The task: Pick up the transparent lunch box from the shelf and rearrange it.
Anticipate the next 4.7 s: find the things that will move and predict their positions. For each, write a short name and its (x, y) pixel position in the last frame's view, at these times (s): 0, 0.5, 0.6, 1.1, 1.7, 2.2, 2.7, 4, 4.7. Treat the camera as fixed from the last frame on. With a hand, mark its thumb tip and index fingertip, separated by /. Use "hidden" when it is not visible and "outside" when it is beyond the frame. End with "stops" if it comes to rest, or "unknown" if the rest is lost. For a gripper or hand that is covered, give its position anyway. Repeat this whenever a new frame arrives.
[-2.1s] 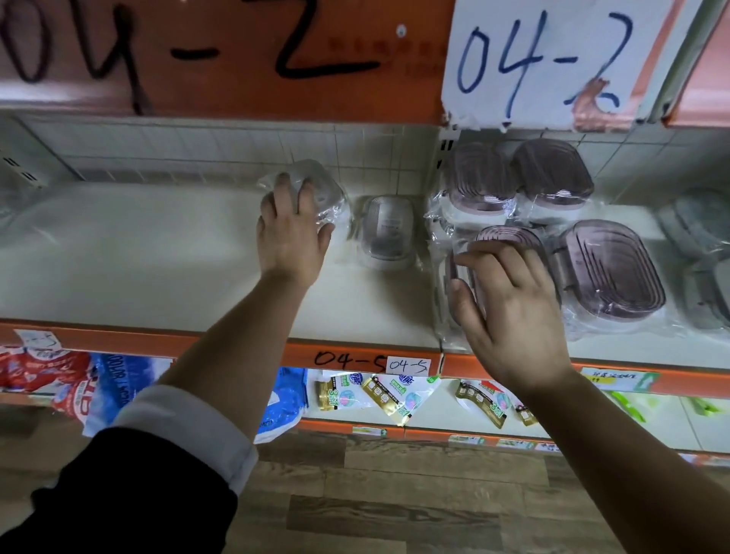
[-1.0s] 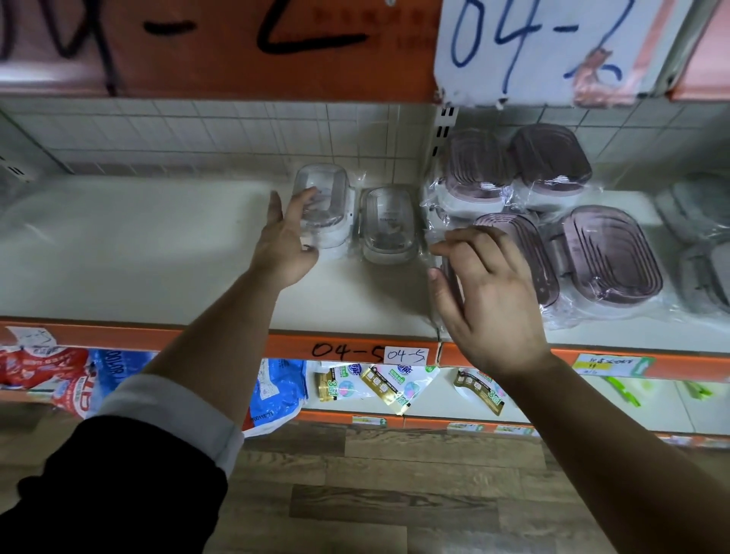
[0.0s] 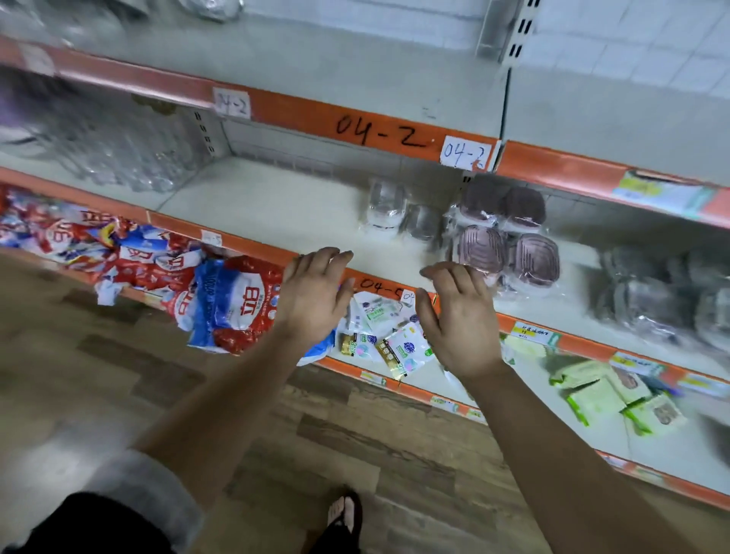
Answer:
left hand: (345, 280)/(341, 257) (80, 149)/(91, 128) (16, 112)/(29, 89) outside outside outside outside outside outside
right hand: (425, 289)/(428, 278) (199, 145)/(218, 138) (142, 110)/(151, 95) outside outside outside outside outside outside

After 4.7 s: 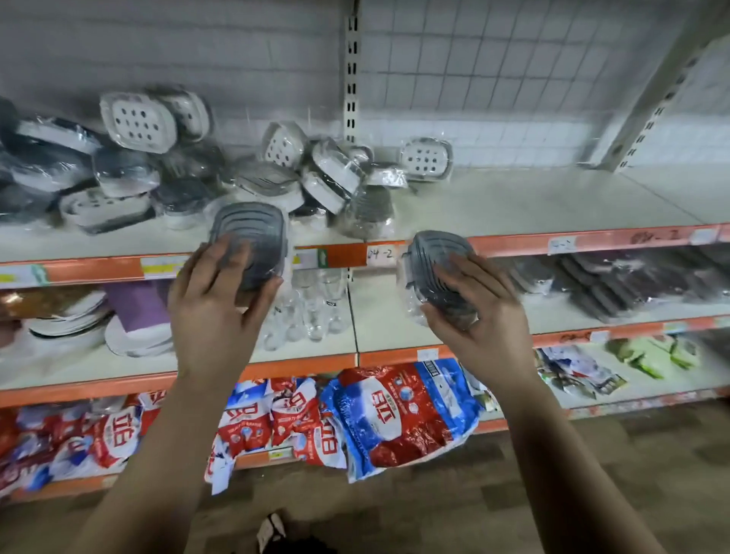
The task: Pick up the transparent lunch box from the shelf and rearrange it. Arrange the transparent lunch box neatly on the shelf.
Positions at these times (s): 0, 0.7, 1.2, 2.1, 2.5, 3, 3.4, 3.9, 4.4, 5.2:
blue-lidded wrapped box: (250, 243) (424, 339) (427, 328) (389, 290) stops
blue-lidded wrapped box: (440, 272) (535, 342) (486, 327) (438, 315) (423, 287) stops
transparent green-lidded wrapped box: (338, 166) (338, 166) (338, 166) (338, 166) (338, 166) (338, 166) (338, 166) (338, 166) (338, 166) (359, 164)
transparent green-lidded wrapped box: (386, 176) (386, 176) (386, 176) (386, 176) (386, 176) (386, 176) (386, 176) (386, 176) (386, 176) (406, 174)
left hand: (270, 274)/(241, 248) (452, 358)/(421, 333) (448, 335)/(422, 326) (404, 304)/(386, 290) (402, 327)/(397, 320) (405, 332)/(400, 329) (435, 335)/(426, 334) (392, 250)/(381, 246) (343, 175)/(333, 160) (375, 187)/(358, 165)
right hand: (427, 304)/(439, 273) (532, 368)/(539, 341) (486, 344)/(486, 326) (437, 330)/(437, 317) (419, 297)/(417, 287) (432, 322)/(429, 304) (471, 334)/(463, 323) (460, 254)/(460, 251) (384, 179)/(387, 158) (401, 174)/(418, 175)

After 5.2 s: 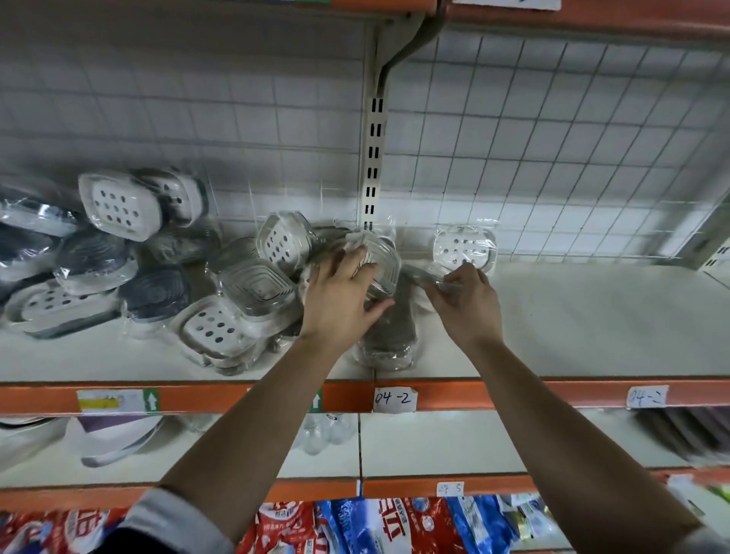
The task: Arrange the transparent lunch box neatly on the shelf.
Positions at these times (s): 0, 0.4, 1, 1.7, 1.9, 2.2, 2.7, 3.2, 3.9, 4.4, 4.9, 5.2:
transparent green-lidded wrapped box: (372, 265) (416, 274) outside outside outside outside outside outside outside outside stops
transparent green-lidded wrapped box: (431, 282) (491, 308) outside outside outside outside outside outside outside stops
left hand: (389, 302)/(369, 271) (430, 305)/(404, 277) outside outside outside outside outside outside outside outside outside outside
right hand: (424, 284)/(447, 285) (494, 321)/(510, 311) outside outside outside outside outside outside outside outside outside outside

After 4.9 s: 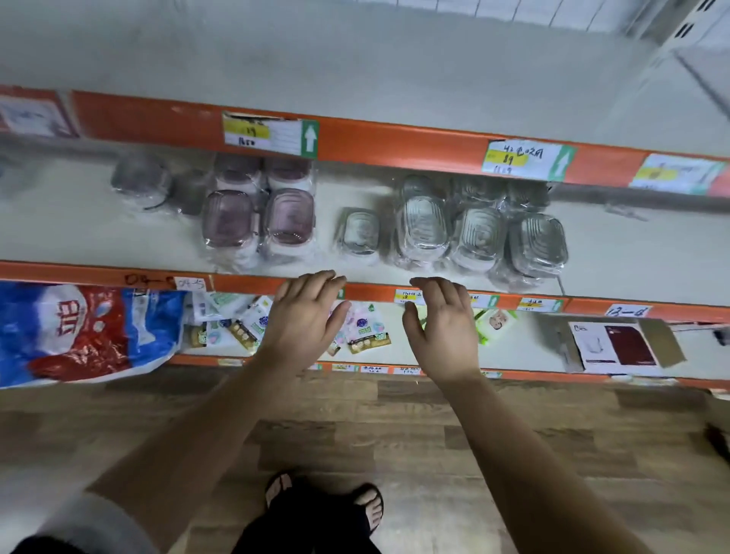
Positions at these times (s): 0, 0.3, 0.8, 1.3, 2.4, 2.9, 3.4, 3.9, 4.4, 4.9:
left hand: (344, 302)/(336, 285) (214, 299)/(213, 279) outside outside outside outside outside outside outside outside
right hand: (413, 305)/(415, 285) (326, 293)/(329, 270) outside outside outside outside outside outside outside outside

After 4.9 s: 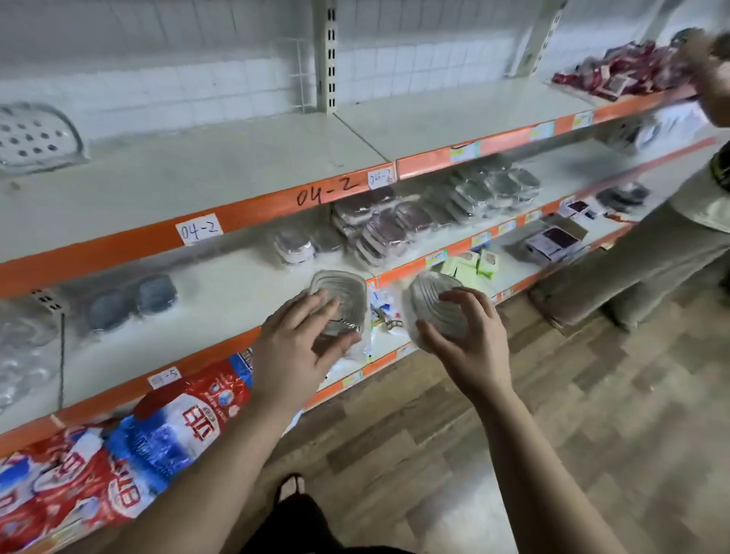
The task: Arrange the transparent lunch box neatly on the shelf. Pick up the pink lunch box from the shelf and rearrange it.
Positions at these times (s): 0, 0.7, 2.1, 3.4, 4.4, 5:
transparent green-lidded wrapped box: (340, 307) (470, 202) (464, 196) (470, 179) stops
transparent green-lidded wrapped box: (436, 307) (513, 230) (504, 204) (443, 227) (447, 216) hidden
left hand: (356, 332)/(334, 304) (466, 231)/(446, 222) (457, 227)/(446, 215) (438, 219)/(428, 212) (451, 223)/(438, 213) (470, 210)/(455, 209)
right hand: (423, 322)/(436, 302) (505, 238)/(513, 229) (507, 212)/(505, 207) (441, 241)/(442, 230) (456, 231)/(449, 219) (484, 202)/(475, 198)

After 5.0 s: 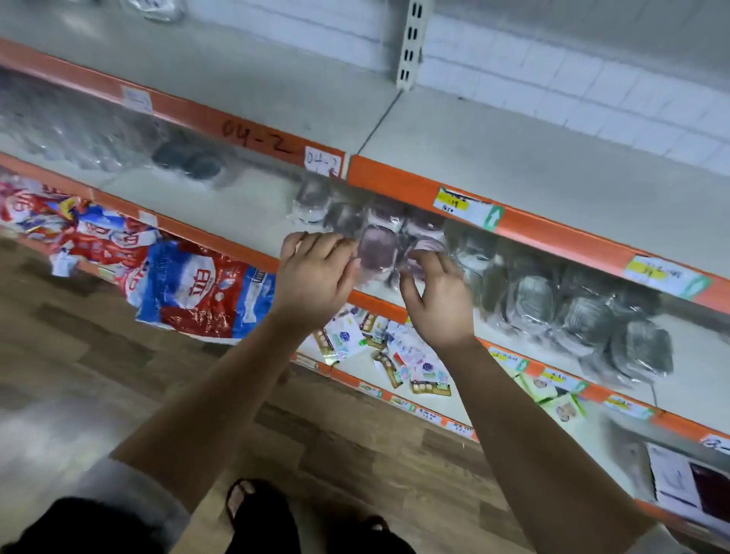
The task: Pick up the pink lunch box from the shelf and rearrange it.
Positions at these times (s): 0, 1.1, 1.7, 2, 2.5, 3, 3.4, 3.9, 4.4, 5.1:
transparent green-lidded wrapped box: hidden outside outside outside outside outside (5, 4) (20, 20) (93, 134) (328, 258)
transparent green-lidded wrapped box: hidden outside outside outside outside outside outside (11, 31) (63, 176) (349, 292)
left hand: (349, 256)/(348, 245) outside outside outside outside outside outside outside outside/(46, 102) (284, 262)/(310, 231)
right hand: (407, 272)/(411, 261) outside outside outside outside outside outside outside (4, 172)/(17, 171) (315, 284)/(338, 291)

